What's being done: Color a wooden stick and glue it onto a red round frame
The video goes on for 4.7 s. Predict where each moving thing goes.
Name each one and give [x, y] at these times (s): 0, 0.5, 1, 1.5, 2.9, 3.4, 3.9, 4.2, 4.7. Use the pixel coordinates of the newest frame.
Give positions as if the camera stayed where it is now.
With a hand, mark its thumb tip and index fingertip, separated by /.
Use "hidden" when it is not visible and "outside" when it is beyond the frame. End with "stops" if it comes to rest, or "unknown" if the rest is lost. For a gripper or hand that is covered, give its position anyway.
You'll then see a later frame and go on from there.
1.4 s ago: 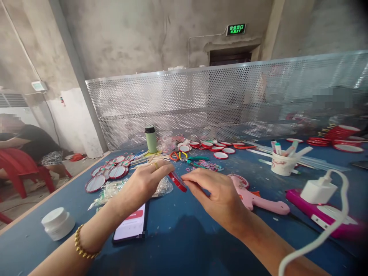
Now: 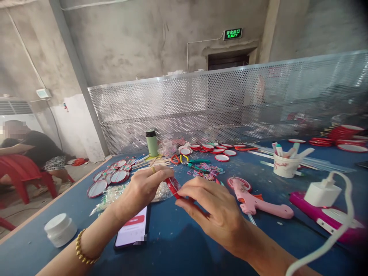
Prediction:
red round frame with white backing: [174, 188] [175, 190] [174, 191] [174, 189] [175, 190] [177, 179] [171, 175] [173, 178] [173, 179]
left hand: [166, 180]/[175, 177] [164, 180]/[176, 178] [165, 179]/[176, 178] [166, 180]/[178, 178] [161, 176]/[174, 178] [164, 175]/[172, 174] [164, 179]/[160, 183] stops
right hand: [182, 200]/[179, 200] [179, 201]/[180, 193] [181, 202]/[183, 205] [184, 205]/[177, 203] [176, 206]/[180, 190] [213, 152]/[208, 158] [217, 165]/[218, 162] [213, 167]/[213, 163] [206, 165]/[206, 160]

